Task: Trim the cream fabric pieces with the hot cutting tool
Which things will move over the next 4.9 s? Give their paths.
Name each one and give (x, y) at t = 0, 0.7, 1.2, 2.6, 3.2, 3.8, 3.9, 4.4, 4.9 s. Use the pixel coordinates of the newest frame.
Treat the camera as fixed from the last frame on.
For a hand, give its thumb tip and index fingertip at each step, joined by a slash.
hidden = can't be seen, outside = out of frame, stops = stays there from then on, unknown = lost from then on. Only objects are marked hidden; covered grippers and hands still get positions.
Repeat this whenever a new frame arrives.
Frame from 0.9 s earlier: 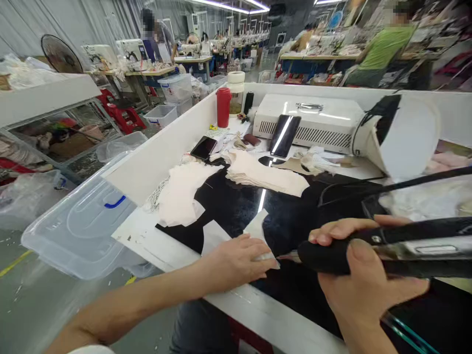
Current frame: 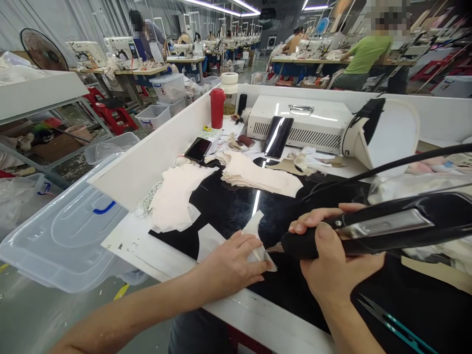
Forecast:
black hot cutting tool: (380, 228) (421, 259) (446, 261) (381, 227) (359, 217) (355, 217) (354, 216) (342, 206) (349, 212)
cream fabric piece: (237, 246) (244, 264) (245, 268) (248, 271) (250, 271) (244, 270) stops
left hand: (263, 277)/(272, 266) (253, 253)/(263, 254) (250, 262)/(255, 259) (253, 277)/(258, 262) (252, 277)/(258, 262) (246, 254)/(250, 249) stops
right hand: (311, 215)/(338, 211) (317, 239)/(346, 228) (320, 237)/(347, 231) (299, 218)/(322, 214) (292, 210)/(316, 208) (291, 213)/(317, 207) (291, 211)/(317, 206) (285, 200)/(312, 198) (291, 207)/(314, 204)

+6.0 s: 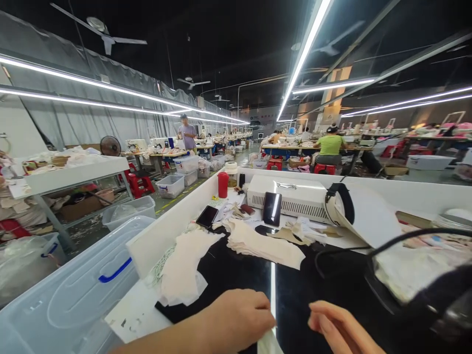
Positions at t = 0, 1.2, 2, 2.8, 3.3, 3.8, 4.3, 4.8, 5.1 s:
cream fabric piece: (268, 343) (262, 288) (261, 242) (265, 246) stops
cream fabric piece: (183, 264) (183, 264) (183, 264) (189, 266) (188, 266) (190, 262) (232, 314) outside outside
left hand: (267, 327)/(266, 334) (252, 251)/(245, 271) (238, 227)/(234, 225) (198, 244)/(193, 240) (200, 240)/(195, 234) (205, 233)/(200, 230) (236, 281)/(231, 280) (252, 309)/(240, 309) (258, 332)/(234, 335)

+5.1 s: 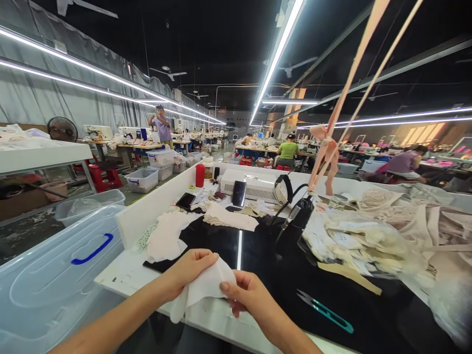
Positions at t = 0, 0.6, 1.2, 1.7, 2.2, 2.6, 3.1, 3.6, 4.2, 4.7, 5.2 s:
black hot cutting tool: (294, 224) (294, 224) (294, 224) (294, 224) (294, 224) (294, 224) (290, 217) (278, 215) (278, 212) (283, 211) (282, 212)
cream fabric piece: (205, 283) (225, 319) outside (236, 248) (233, 275) (239, 285) (234, 285) (233, 289) (238, 284) (237, 287) (236, 282)
left hand: (225, 254)/(209, 268) (226, 264)/(202, 278) (274, 315)/(238, 315) (210, 246)/(209, 253) (232, 270)/(233, 274) (242, 286)/(240, 293) (254, 294)/(246, 296) (247, 291)/(248, 305) (251, 282)/(247, 282) (243, 281)/(244, 281) (241, 276)/(242, 278)
right hand: (218, 282)/(221, 293) (226, 318)/(227, 322) (283, 296)/(259, 289) (256, 249)/(250, 252) (246, 302)/(238, 300) (305, 261)/(326, 248) (272, 222)/(284, 215) (265, 218)/(274, 217) (268, 223)/(273, 217) stops

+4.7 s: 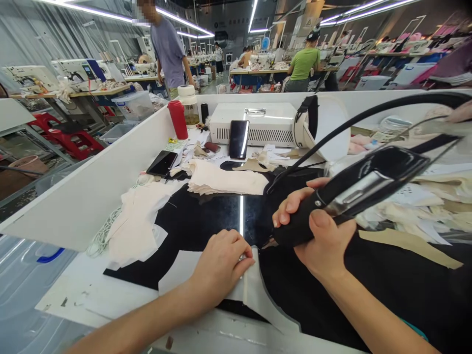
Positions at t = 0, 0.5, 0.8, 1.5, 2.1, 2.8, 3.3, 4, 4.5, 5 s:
black hot cutting tool: (355, 189) (347, 190) (343, 196) (338, 198) (342, 195) (340, 197) (356, 195) (345, 197) (332, 200) (387, 207)
cream fabric piece: (240, 285) (236, 282) (234, 283) (236, 285) (236, 290) (237, 289) (238, 290) (238, 292) (238, 292) (222, 271)
left hand: (247, 259)/(248, 260) (244, 254)/(245, 258) (244, 256)/(245, 259) (249, 257)/(247, 267) (253, 272)/(254, 277) (252, 274)/(259, 276) (252, 273)/(258, 275) (252, 270)/(259, 271) (256, 271)/(255, 275) (232, 255)/(241, 254)
right hand: (307, 208)/(310, 189) (304, 208)/(304, 189) (306, 210)/(302, 189) (294, 216)/(297, 193) (295, 216)/(297, 192) (295, 214)/(300, 193) (306, 211)/(309, 191) (295, 216)/(302, 195) (287, 220)/(293, 198) (321, 223)/(326, 198)

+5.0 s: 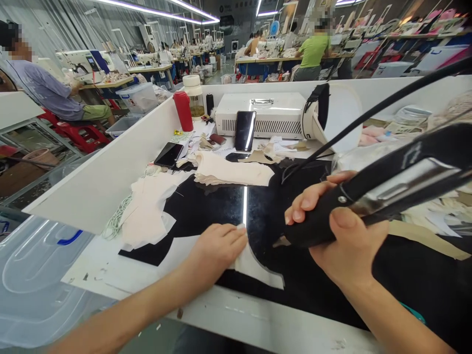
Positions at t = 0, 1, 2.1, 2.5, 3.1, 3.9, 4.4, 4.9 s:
black hot cutting tool: (391, 187) (404, 247) (402, 233) (395, 234) (404, 248) (391, 256) (387, 258) (394, 260)
cream fabric piece: (227, 256) (219, 243) (219, 247) (220, 246) (220, 246) (220, 251) stops
left hand: (237, 241)/(245, 241) (266, 264)/(258, 274) (264, 267)/(259, 277) (266, 268)/(261, 278) (266, 270)/(265, 274) (257, 278)/(255, 287) (253, 258)/(257, 262) (245, 268)/(253, 270)
right hand: (325, 204)/(331, 183) (345, 264)/(346, 222) (350, 248)/(353, 215) (333, 242)/(343, 216) (343, 261)/(348, 224) (356, 264)/(361, 225) (344, 265)/(351, 226) (346, 266)/(354, 230)

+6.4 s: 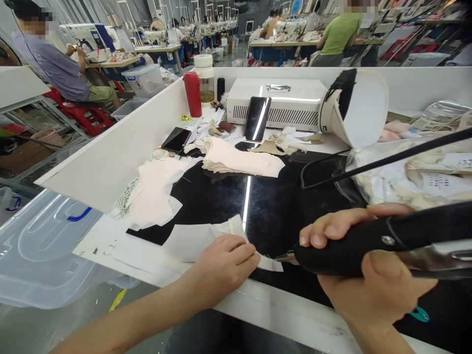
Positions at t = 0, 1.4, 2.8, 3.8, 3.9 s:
black hot cutting tool: (409, 244) (414, 254) (382, 188) (351, 185) (351, 185)
cream fabric piece: (221, 240) (220, 239) (231, 254) (225, 256) (225, 256)
left hand: (254, 256)/(259, 256) (255, 258)/(258, 263) (253, 245)/(265, 222) (243, 248)/(254, 224) (242, 248)/(252, 227)
right hand: (365, 247)/(377, 214) (362, 258)/(368, 222) (327, 192)/(334, 180) (304, 188)/(312, 175) (304, 188)/(313, 175)

